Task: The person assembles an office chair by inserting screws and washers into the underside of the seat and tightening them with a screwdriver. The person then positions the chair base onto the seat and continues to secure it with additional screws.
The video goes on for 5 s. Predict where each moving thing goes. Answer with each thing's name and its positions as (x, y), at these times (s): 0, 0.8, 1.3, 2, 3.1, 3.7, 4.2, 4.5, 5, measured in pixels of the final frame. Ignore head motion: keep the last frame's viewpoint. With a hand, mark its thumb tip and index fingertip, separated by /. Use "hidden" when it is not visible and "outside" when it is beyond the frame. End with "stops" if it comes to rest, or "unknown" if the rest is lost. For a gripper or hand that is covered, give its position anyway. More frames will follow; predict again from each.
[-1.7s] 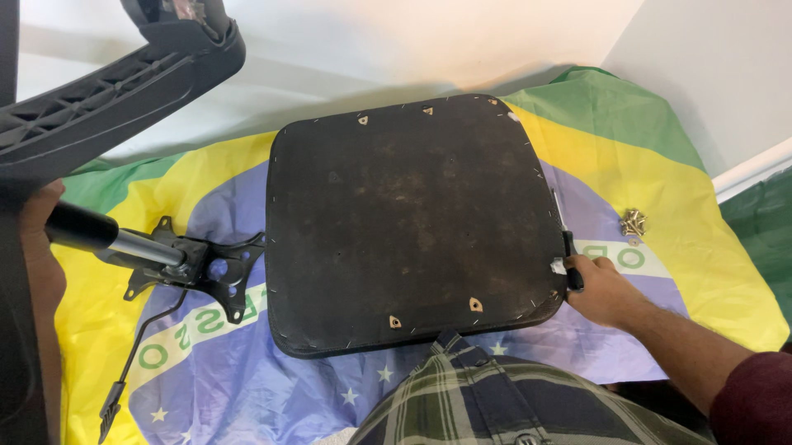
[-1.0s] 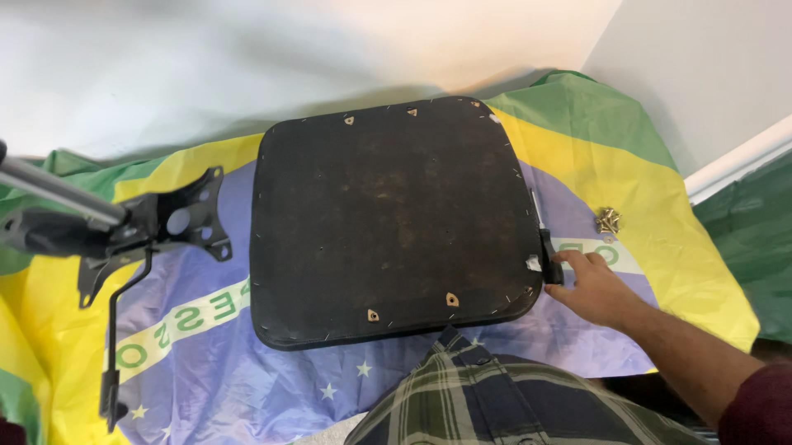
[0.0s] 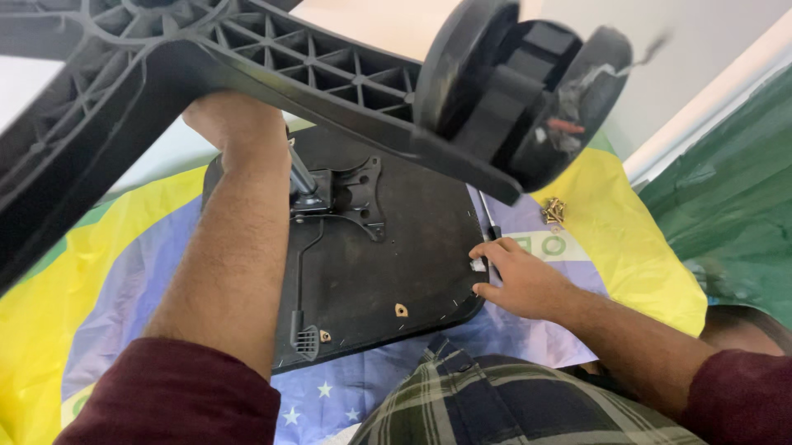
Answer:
black chair base with gas lift and mounting plate: (254, 105) (298, 121) (298, 121) (314, 118) (310, 125) (308, 126) (302, 132) (303, 130) (294, 133)
left hand: (241, 61)/(229, 54) (338, 276)/(285, 262) (301, 280)/(273, 260) (310, 291)/(281, 250) (298, 299)/(280, 271) (283, 298)/(278, 284) (318, 280)/(340, 297) (333, 279)/(343, 300) (331, 283)/(339, 307)
right hand: (478, 292)/(475, 255) (454, 293)/(455, 262) (427, 290)/(439, 273) (358, 354)/(360, 347) (365, 353)/(364, 344) (360, 324)/(376, 329) (359, 374)/(359, 354) (364, 373)/(354, 351) (369, 377)/(357, 356)

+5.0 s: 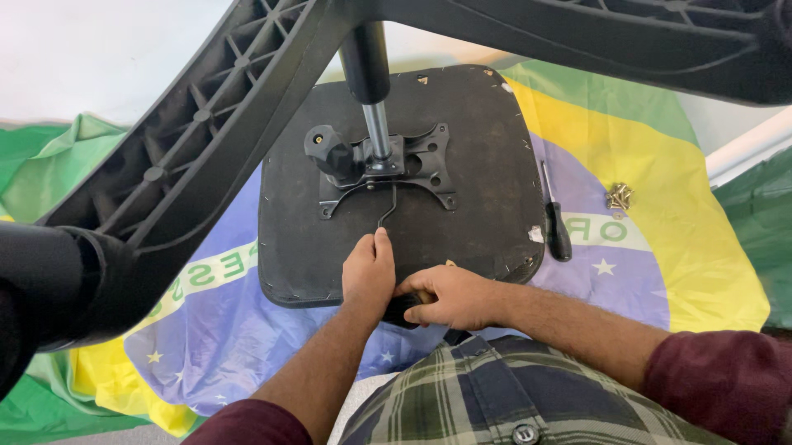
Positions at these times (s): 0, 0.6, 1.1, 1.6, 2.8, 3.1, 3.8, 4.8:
left hand: (382, 230)/(385, 255) (347, 232)/(330, 226) (347, 251)/(315, 217) (348, 255)/(318, 219) (344, 263)/(303, 225) (343, 266)/(305, 228) stops
right hand: (412, 321)/(399, 302) (460, 266)/(459, 222) (465, 282)/(460, 222) (466, 283)/(462, 218) (639, 258)/(645, 246) (617, 240)/(620, 223) (612, 240)/(611, 217) (608, 246)/(617, 239)

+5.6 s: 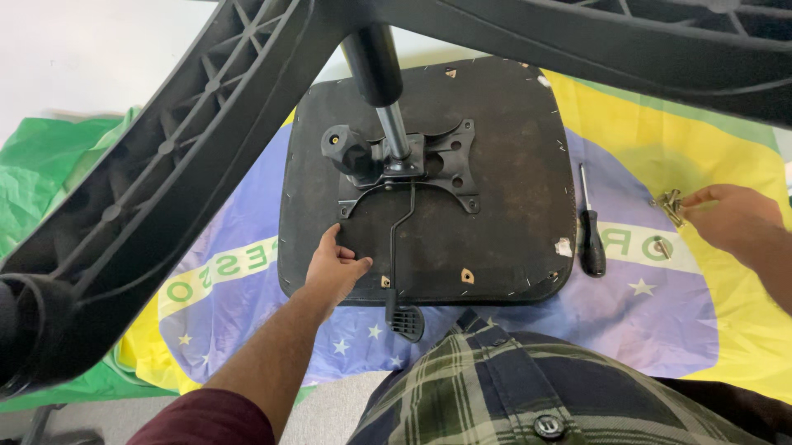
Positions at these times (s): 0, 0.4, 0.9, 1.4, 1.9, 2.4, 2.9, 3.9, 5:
handful of short brass screws: (669, 203) (669, 203) (669, 203) (676, 208) (681, 213) (685, 216) (742, 222) hidden (472, 217)
left hand: (368, 265)/(336, 227) (371, 266)/(338, 227) (372, 265)/(340, 226) (371, 264)/(340, 225) (371, 262)/(340, 225) (378, 260)/(347, 222) stops
right hand: (682, 214)/(691, 212) (681, 219)/(688, 211) (675, 224)/(692, 219) (690, 227)/(699, 236) (695, 224)/(703, 214) (684, 229)/(695, 223) (729, 198)/(720, 215) (665, 235)/(687, 243) (467, 224)/(462, 216)

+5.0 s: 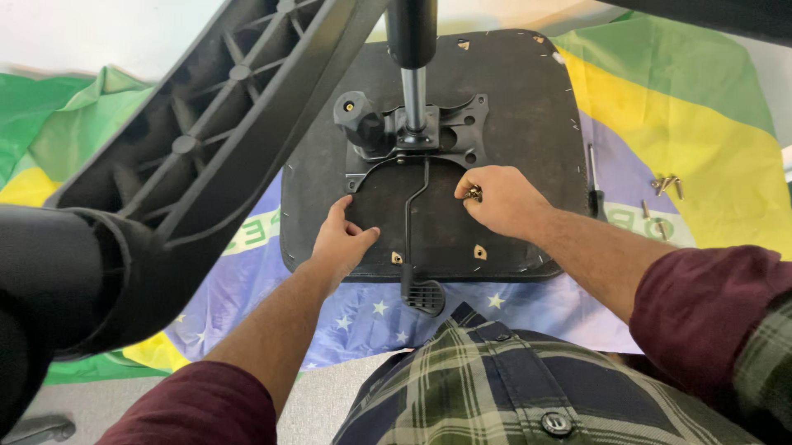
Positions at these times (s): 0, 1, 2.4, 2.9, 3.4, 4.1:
handful of short brass screws: (474, 193) (451, 202) stops
short brass screw: hidden (541, 175) (486, 172) (481, 170) (482, 171) (442, 181)
right hand: (467, 202)/(462, 193) (541, 184)/(547, 176) (500, 178)/(494, 168) (492, 177)/(487, 168) (498, 178)/(489, 170) (510, 174)/(516, 159)

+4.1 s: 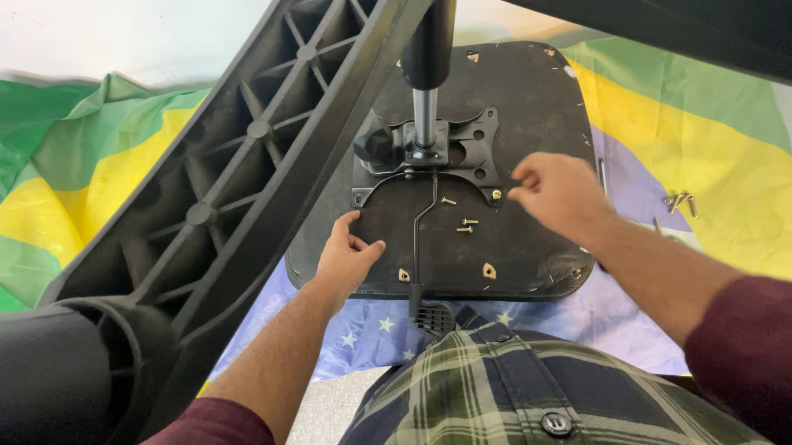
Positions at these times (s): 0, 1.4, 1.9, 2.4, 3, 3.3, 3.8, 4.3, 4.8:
black-handled screwdriver: (603, 185) (608, 176) (525, 169) (512, 170) (487, 157) (479, 158) (484, 158) (490, 165) (490, 167)
short brass screw: (496, 194) (496, 194) (496, 194) (496, 194) (496, 194) (459, 200) (467, 205) (476, 209) (478, 213)
left hand: (381, 248)/(355, 214) (317, 148)/(300, 115) (371, 201)/(357, 184) (388, 209)/(382, 203) (439, 163)/(427, 165) (504, 125)/(475, 123) (496, 125)/(466, 112) (508, 133)/(489, 130) (510, 132)/(491, 108)
right hand: (517, 193)/(523, 178) (617, 197)/(647, 175) (540, 176)/(561, 133) (523, 177)/(538, 133) (468, 169)/(501, 139) (467, 152)/(500, 124) (487, 159)/(486, 118) (495, 166)/(490, 128) (504, 157)/(499, 123)

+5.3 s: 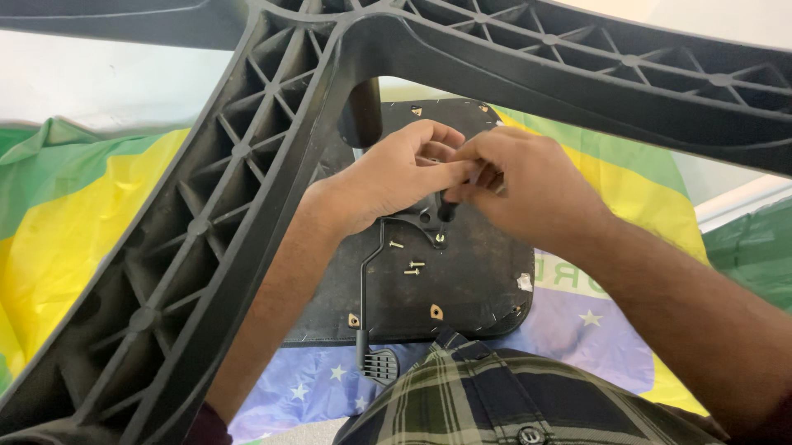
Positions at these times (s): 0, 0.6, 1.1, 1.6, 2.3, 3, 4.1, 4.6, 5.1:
left hand: (470, 170)/(458, 147) (472, 169)/(451, 151) (474, 169)/(457, 153) (475, 174)/(459, 145) (482, 176)/(462, 148) (478, 182)/(461, 150) (477, 177)/(452, 150) (479, 177)/(451, 159) (486, 174)/(460, 155)
right hand: (457, 198)/(462, 170) (449, 201)/(468, 167) (447, 201)/(469, 167) (457, 204)/(471, 161) (458, 205)/(466, 176) (448, 214)/(457, 170) (465, 200)/(466, 175) (461, 199)/(479, 180) (458, 200)/(484, 177)

